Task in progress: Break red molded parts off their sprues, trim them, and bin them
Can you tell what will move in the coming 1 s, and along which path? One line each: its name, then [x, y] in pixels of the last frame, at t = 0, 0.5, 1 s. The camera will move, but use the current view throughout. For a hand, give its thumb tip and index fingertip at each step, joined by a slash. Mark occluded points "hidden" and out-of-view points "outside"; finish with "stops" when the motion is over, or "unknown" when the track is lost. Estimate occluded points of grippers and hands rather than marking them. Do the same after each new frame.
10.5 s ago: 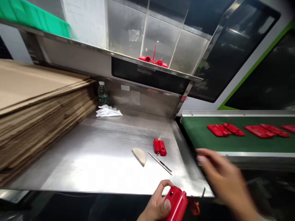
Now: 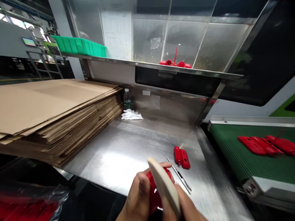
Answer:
red molded plastic part: [156, 189] [136, 164] [124, 165]
left hand: [144, 176]/[171, 171] [132, 145]/[139, 151] [155, 147]/[152, 148]

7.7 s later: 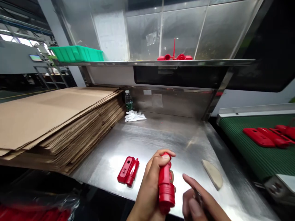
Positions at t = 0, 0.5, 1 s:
red molded plastic part: [166, 182] [163, 181] [160, 179]
left hand: [167, 154]/[171, 154] [137, 149]/[144, 145] [142, 160]/[165, 156]

